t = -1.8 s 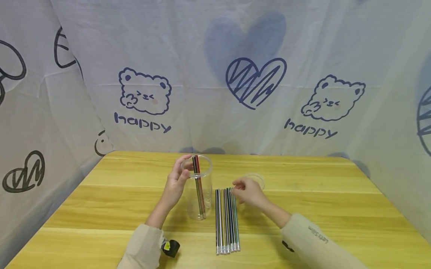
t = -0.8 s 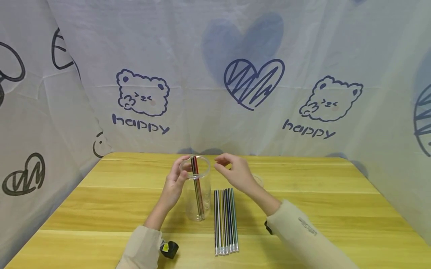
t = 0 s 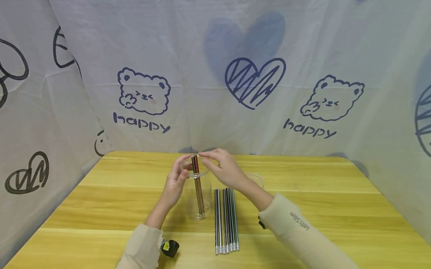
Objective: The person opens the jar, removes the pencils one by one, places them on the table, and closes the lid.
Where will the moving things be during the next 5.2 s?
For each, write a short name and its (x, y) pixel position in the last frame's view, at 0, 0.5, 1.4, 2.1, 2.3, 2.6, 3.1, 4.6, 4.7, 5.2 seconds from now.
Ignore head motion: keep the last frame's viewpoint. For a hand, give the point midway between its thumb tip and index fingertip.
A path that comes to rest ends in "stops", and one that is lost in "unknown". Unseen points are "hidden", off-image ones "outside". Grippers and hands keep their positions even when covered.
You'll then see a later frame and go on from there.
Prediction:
red striped pencil: (200, 187) (200, 187) (202, 186) (205, 183) (205, 177) (204, 164) (213, 152) (244, 140) (246, 140) (246, 154)
right hand: (200, 157) (199, 157) (200, 160) (201, 157) (204, 150) (210, 142) (221, 134) (249, 126) (249, 127) (244, 145)

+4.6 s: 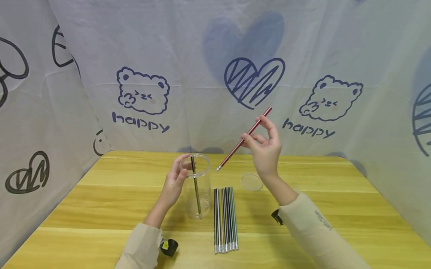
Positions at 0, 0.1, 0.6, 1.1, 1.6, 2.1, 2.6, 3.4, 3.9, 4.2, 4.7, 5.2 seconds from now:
red striped pencil: (244, 140) (245, 140) (246, 153) (245, 171) (243, 189) (242, 206) (239, 214) (239, 217) stops
right hand: (248, 125) (248, 127) (243, 144) (243, 159) (240, 174) (238, 187) (235, 195) (233, 200) (233, 204) (232, 198) (231, 189) (226, 177)

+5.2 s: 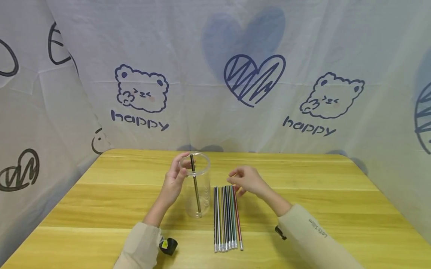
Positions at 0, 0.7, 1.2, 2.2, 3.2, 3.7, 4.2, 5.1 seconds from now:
black and yellow striped pencil: (195, 185) (195, 185) (195, 185) (195, 185) (199, 187) (199, 169) (206, 157) (233, 138)
right hand: (226, 176) (216, 161) (204, 153) (192, 157) (193, 163) (204, 142) (212, 136) (241, 125)

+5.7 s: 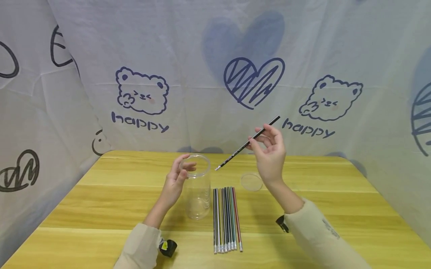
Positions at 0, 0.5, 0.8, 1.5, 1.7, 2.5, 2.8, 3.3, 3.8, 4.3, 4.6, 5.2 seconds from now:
black and yellow striped pencil: (247, 143) (247, 170) (246, 186) (244, 214) (242, 217) stops
left hand: (188, 160) (189, 162) (195, 169) (195, 169) (195, 169) (196, 170) (198, 172) (198, 175) (198, 181) (199, 180) (201, 179) (203, 179)
right hand: (252, 133) (250, 153) (246, 168) (239, 193) (237, 196) (236, 199) (236, 199) (236, 197) (246, 185) (250, 183) (249, 181) (252, 186)

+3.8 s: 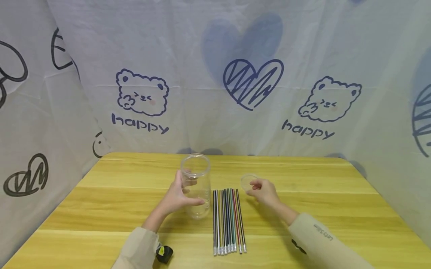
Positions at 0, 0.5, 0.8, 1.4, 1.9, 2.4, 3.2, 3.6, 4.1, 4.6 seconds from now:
clear plastic jar: (197, 187) (200, 186) (201, 186) (202, 186) (203, 185) stops
clear round jar lid: (251, 183) (251, 183) (251, 183) (251, 184) (255, 188) (256, 185) (253, 181) (250, 170) (240, 164) (229, 165)
right hand: (246, 186) (250, 184) (249, 182) (252, 188) (254, 195) (253, 181) (248, 176) (243, 165) (234, 161) (222, 160)

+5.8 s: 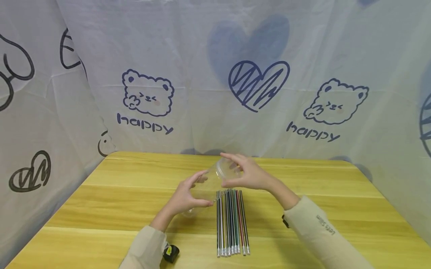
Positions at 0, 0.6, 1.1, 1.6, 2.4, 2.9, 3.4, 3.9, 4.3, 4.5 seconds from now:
clear round jar lid: (228, 170) (229, 172) (230, 173) (232, 174) (233, 176) stops
right hand: (219, 166) (221, 169) (222, 166) (222, 156) (225, 167) (229, 159) (228, 171) (228, 169) (228, 165) (228, 173)

